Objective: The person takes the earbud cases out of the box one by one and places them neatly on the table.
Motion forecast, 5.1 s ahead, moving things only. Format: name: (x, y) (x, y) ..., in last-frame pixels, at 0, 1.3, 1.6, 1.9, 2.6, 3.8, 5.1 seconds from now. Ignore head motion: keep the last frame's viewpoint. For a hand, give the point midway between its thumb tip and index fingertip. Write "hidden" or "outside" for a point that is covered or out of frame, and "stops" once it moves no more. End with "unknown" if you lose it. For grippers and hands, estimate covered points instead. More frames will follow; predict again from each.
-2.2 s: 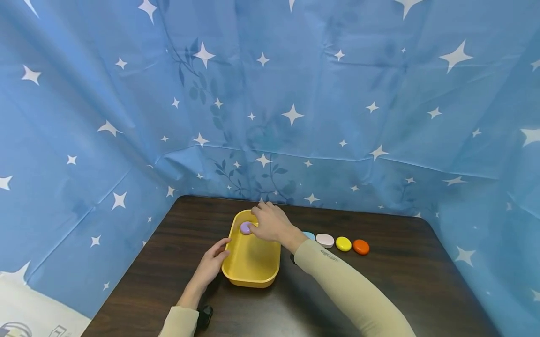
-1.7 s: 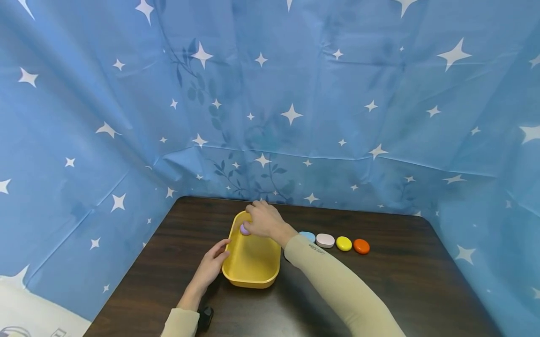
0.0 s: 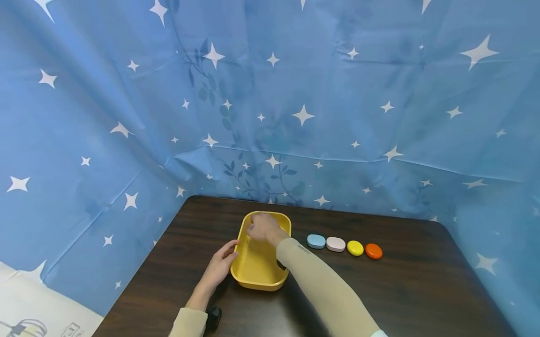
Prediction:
purple earbud case: (255, 230) (255, 230) (252, 231) hidden hidden (254, 228) (267, 227)
right hand: (254, 227) (254, 235) (253, 235) (253, 235) (254, 234) (254, 230) (267, 228)

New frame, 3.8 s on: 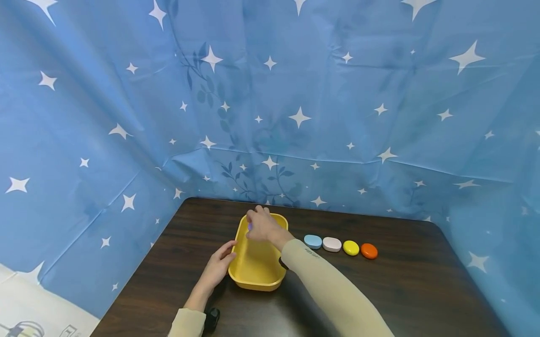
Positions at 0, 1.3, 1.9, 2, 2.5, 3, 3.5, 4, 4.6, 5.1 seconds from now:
purple earbud case: (251, 227) (263, 226) (270, 229) (272, 229) (279, 230) (289, 232) (295, 233) (303, 235) (312, 235) (322, 235)
right hand: (252, 230) (264, 228) (270, 230) (271, 230) (279, 232) (289, 234) (294, 235) (303, 236) (311, 237) (322, 235)

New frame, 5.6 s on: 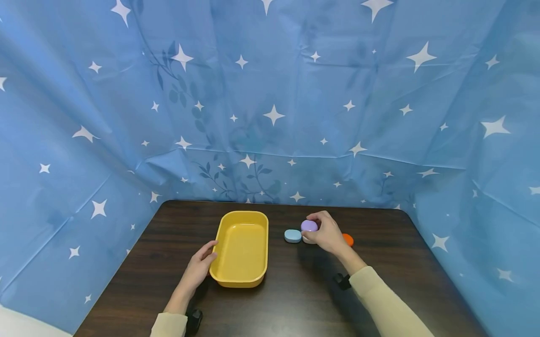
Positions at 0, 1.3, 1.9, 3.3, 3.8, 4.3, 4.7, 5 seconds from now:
purple earbud case: (309, 227) (335, 227) (346, 229) (362, 234) (362, 237) stops
right hand: (309, 227) (335, 227) (347, 228) (363, 234) (364, 237) (365, 240) stops

